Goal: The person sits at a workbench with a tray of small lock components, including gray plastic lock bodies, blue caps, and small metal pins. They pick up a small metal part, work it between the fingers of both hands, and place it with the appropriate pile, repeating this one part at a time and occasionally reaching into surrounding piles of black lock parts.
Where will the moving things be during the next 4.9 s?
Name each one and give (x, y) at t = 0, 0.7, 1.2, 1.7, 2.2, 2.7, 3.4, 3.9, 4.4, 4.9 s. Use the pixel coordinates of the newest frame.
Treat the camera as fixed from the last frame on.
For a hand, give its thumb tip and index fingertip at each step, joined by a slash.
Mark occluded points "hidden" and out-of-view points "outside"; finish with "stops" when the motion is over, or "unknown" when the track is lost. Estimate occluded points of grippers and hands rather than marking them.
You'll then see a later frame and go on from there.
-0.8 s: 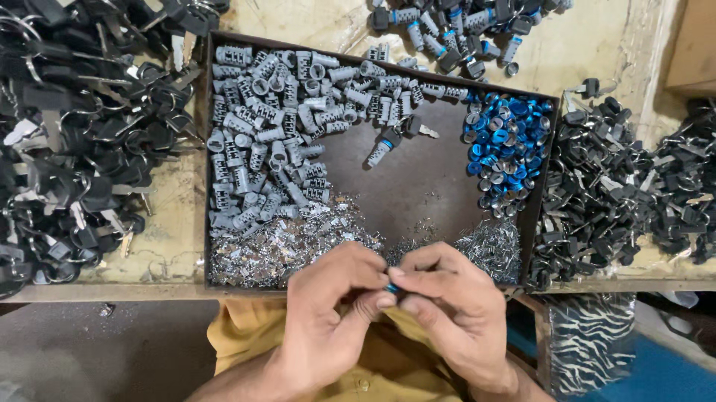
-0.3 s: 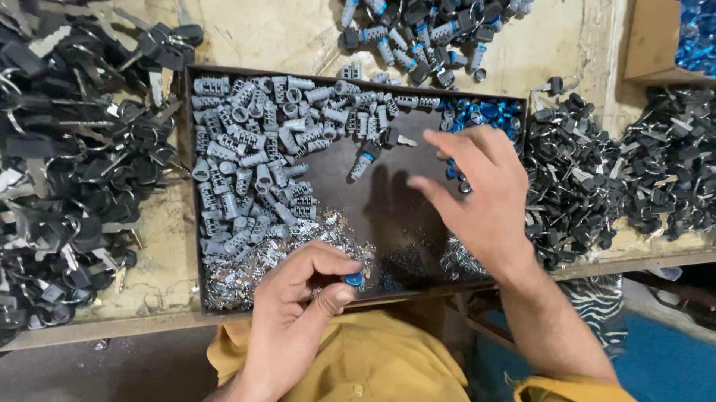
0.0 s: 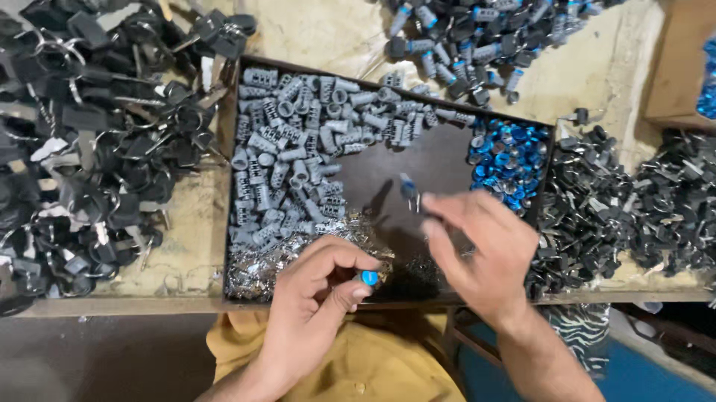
gray lock cylinder with blue cap: (369, 278) (400, 309) (379, 292) (384, 311) (398, 320) (385, 314) (376, 278) hidden hidden hidden
black keys on ring with attached lock cylinder: (412, 197) (419, 305) (395, 290) (434, 302) (432, 319) (431, 323) (414, 289) hidden hidden hidden
small flat metal lock part: hidden hidden hidden hidden hidden hidden hidden (346, 269) (342, 285) hidden
left hand: (363, 285)/(368, 273) (383, 318)/(400, 300) (376, 299)/(379, 280) (371, 299)/(384, 296) (384, 312)/(398, 315) (371, 309)/(383, 309) (354, 305)/(337, 254) (338, 280)/(336, 274) (339, 297)/(329, 280) (333, 285)/(332, 264)
right hand: (432, 227)/(435, 207) (405, 306)/(414, 267) (393, 294)/(374, 254) (381, 322)/(391, 285) (380, 340)/(406, 303) (381, 354)/(407, 293) (373, 314)/(360, 275) (359, 263)/(346, 240) (360, 288)/(360, 279) (371, 287)/(374, 269)

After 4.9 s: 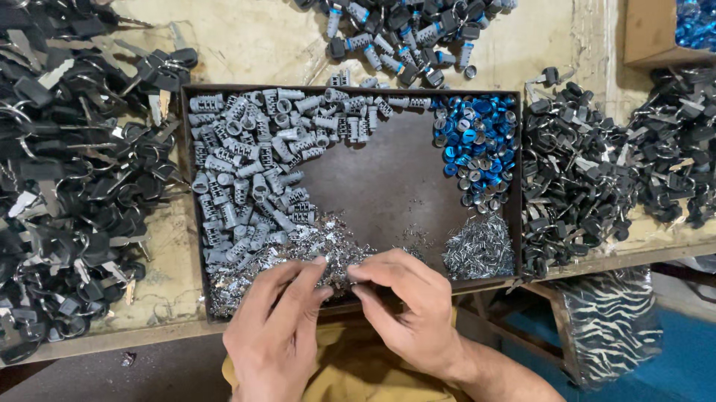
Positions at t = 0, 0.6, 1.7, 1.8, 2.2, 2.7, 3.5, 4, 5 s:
small metal pin: hidden hidden hidden hidden hidden (501, 247) (403, 300) (400, 304) hidden
left hand: (323, 293)/(316, 272) (357, 323)/(351, 320) (385, 305)/(380, 307) (385, 305)/(382, 307) (382, 303)/(378, 305) (369, 313)/(366, 316) (387, 296)/(393, 300) (393, 298)/(390, 301) (356, 283)/(353, 290)
right hand: (360, 289)/(357, 270) (365, 324)/(377, 291) (406, 306)/(405, 301) (406, 308)/(406, 302) (449, 267)/(451, 238) (509, 246)/(514, 244) (401, 302)/(414, 293) (401, 302)/(412, 294) (310, 149)/(293, 133)

